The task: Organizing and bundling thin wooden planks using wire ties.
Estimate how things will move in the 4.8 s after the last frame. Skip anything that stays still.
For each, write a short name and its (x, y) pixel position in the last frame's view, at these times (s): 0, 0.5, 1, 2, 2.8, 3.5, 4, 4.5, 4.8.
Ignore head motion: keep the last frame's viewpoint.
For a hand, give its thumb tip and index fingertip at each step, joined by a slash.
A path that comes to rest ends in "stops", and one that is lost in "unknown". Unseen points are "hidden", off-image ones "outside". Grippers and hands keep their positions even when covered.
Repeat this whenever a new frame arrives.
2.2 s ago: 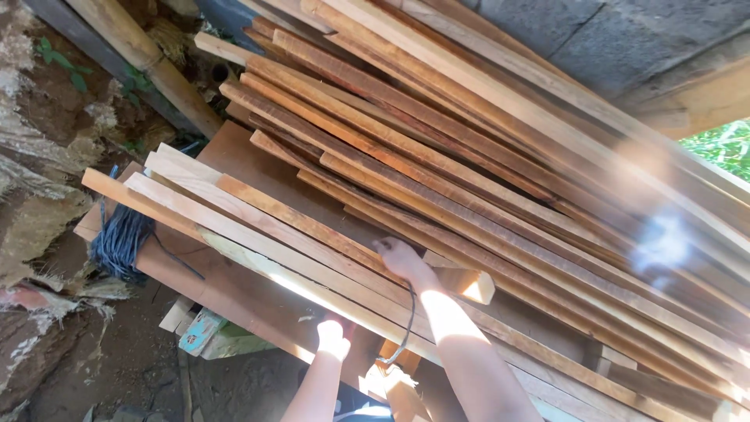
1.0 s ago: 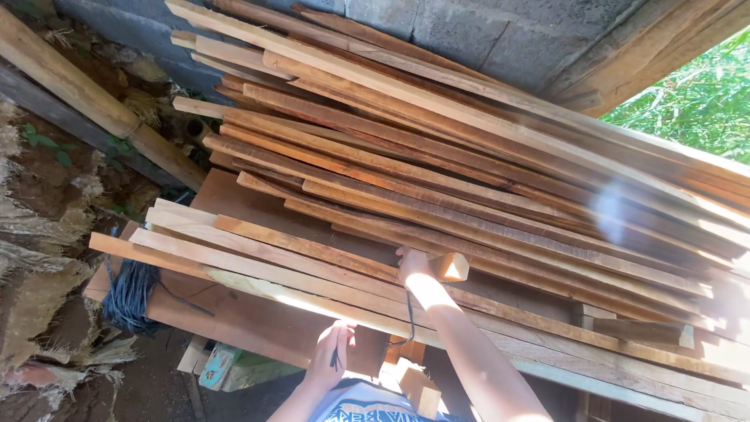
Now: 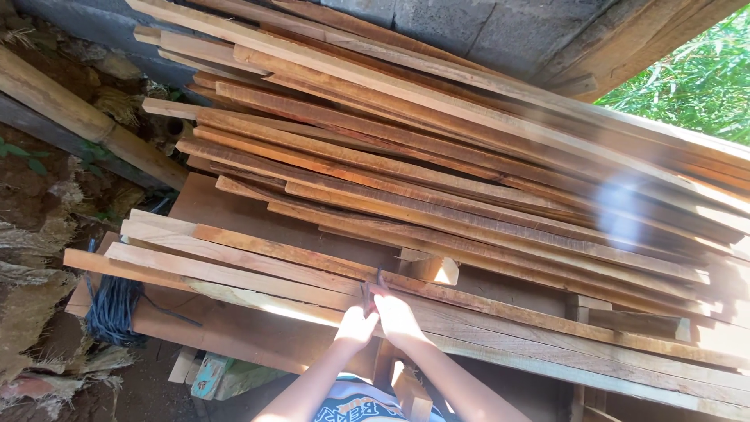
black tie strip: (373, 293) (354, 305) (359, 249) (352, 263) (353, 289) (356, 287) stops
left hand: (376, 316)/(371, 313) (346, 313)/(350, 311) (339, 318)/(353, 310) (359, 286)/(360, 278) (363, 253)/(355, 261) (350, 272)/(345, 263) (355, 259)/(357, 258) (365, 267)/(363, 271) (364, 263)/(360, 268)
right hand: (378, 301)/(371, 293) (375, 276)/(367, 271) (363, 262)/(359, 260) (343, 254)/(352, 260) (352, 272)/(358, 278) (363, 253)/(366, 270) (368, 245)/(363, 258) (360, 246)/(364, 251) (369, 262)/(365, 255)

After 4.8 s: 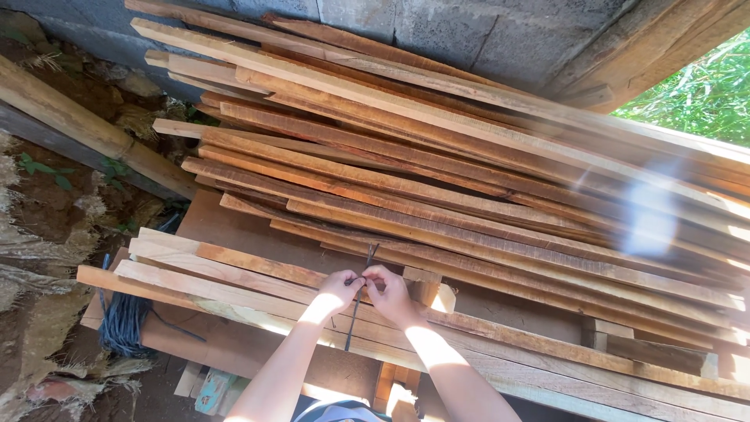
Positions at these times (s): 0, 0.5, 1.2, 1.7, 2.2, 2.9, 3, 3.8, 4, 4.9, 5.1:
left hand: (365, 282)/(362, 286) (366, 286)/(363, 291) (354, 282)/(354, 289) (353, 283)/(355, 285) (366, 283)/(361, 303) (352, 302)/(352, 307) (356, 289)/(360, 310) (358, 308)/(358, 325) (358, 308)/(357, 329) (358, 303)/(353, 325) (357, 289)/(354, 309)
right hand: (367, 283)/(363, 275) (372, 284)/(358, 277) (367, 290)/(359, 290) (366, 287)/(360, 283) (366, 262)/(358, 275) (370, 263)/(372, 269) (368, 263)/(371, 268) (366, 260)/(367, 268) (366, 258)/(368, 266) (366, 268)/(360, 274) (365, 282)/(371, 286)

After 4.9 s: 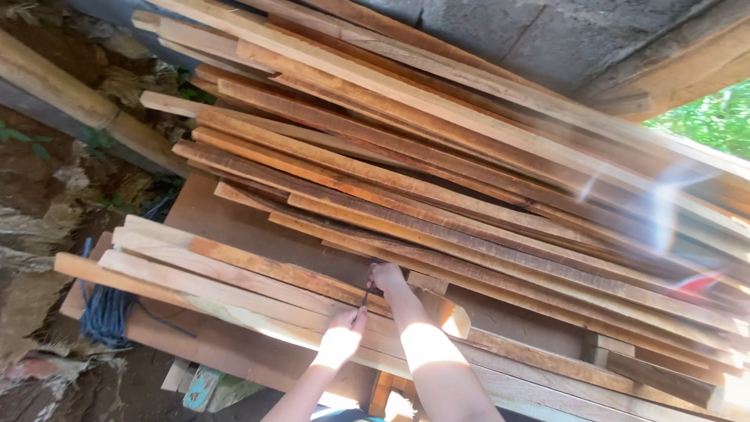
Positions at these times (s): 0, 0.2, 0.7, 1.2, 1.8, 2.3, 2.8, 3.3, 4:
left hand: (363, 311)/(357, 334) (364, 295)/(359, 317) (365, 306)/(363, 328) (361, 303)/(366, 313) (363, 292)/(363, 317) (370, 292)/(361, 311) (370, 310)/(368, 294) (370, 299)/(357, 311) (364, 325)/(360, 334)
right hand: (371, 270)/(366, 275) (367, 281)/(374, 285) (374, 270)/(375, 279) (375, 261)/(375, 271) (370, 287)/(370, 292) (372, 271)/(377, 281) (375, 272)/(378, 283) (375, 273)/(376, 283) (373, 264)/(364, 270)

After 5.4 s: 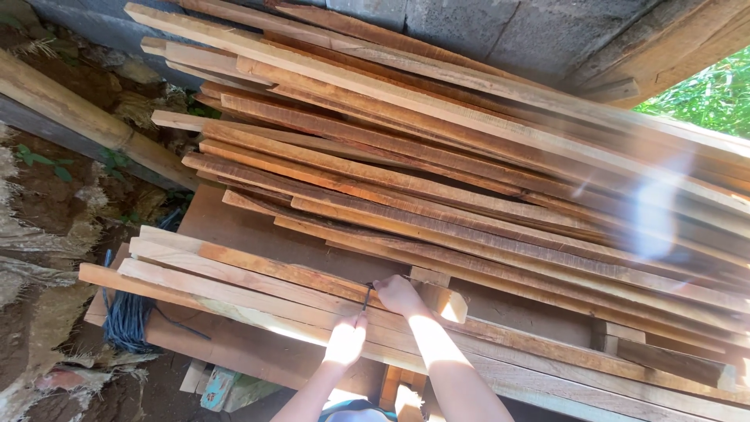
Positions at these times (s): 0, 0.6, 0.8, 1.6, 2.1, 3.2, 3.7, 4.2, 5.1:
left hand: (362, 318)/(363, 334) (365, 318)/(366, 337) (364, 317)/(365, 336) (364, 319)/(366, 336) (365, 318)/(366, 336) (366, 318)/(366, 337) (365, 318)/(371, 331) (344, 257)/(339, 274) (354, 287)/(349, 288)
right hand: (378, 284)/(378, 288) (371, 275)/(368, 278) (376, 291)/(367, 282) (373, 291)/(372, 290) (386, 291)/(386, 291) (372, 266)/(368, 277) (365, 263)/(369, 267) (364, 270)/(366, 271) (366, 270)/(362, 276)

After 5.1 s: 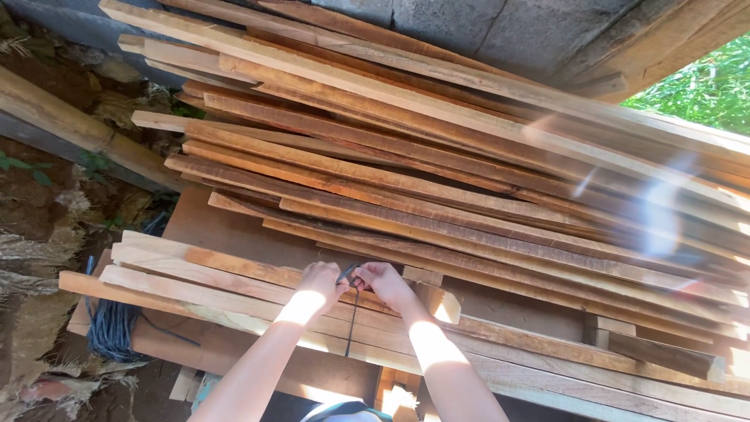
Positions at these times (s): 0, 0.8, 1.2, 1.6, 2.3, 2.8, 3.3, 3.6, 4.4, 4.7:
left hand: (345, 289)/(340, 289) (356, 280)/(354, 281) (354, 279)/(353, 280) (351, 286)/(351, 284) (353, 282)/(352, 282) (352, 284)/(353, 283) (351, 284)/(351, 283) (353, 282)/(355, 283) (352, 266)/(352, 265) (354, 272)/(340, 260)
right hand: (357, 271)/(353, 277) (359, 272)/(356, 276) (361, 284)/(355, 274) (358, 282)/(358, 285) (364, 294)/(359, 289) (366, 291)/(362, 284) (359, 290)/(356, 281) (363, 286)/(357, 283) (366, 275)/(367, 266) (363, 267)/(357, 270)

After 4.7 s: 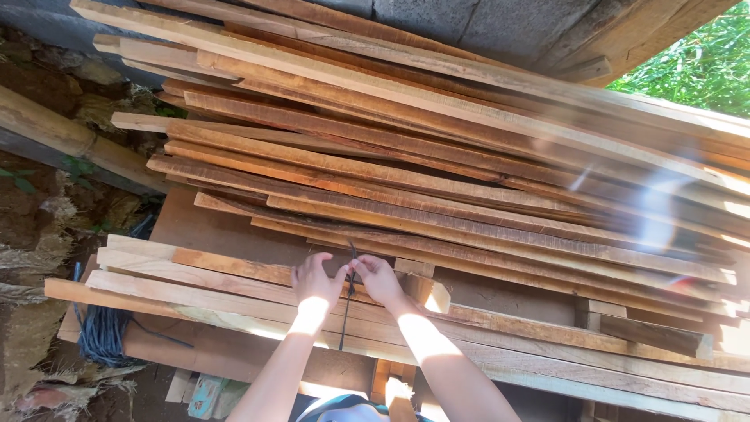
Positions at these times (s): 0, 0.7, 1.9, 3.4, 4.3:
bundle of thin wooden planks: (389, 329) (389, 329) (375, 323) (406, 299) (406, 299)
black tie strip: hidden hidden hidden (109, 322) (129, 306)
left hand: (345, 269)/(331, 258) (354, 282)/(349, 283) (348, 316)/(339, 285) (115, 314)/(117, 313) (131, 345)/(140, 335)
right hand: (353, 263)/(348, 267) (353, 251)/(346, 257) (352, 336)/(362, 283) (85, 334)/(95, 324) (116, 335)/(122, 333)

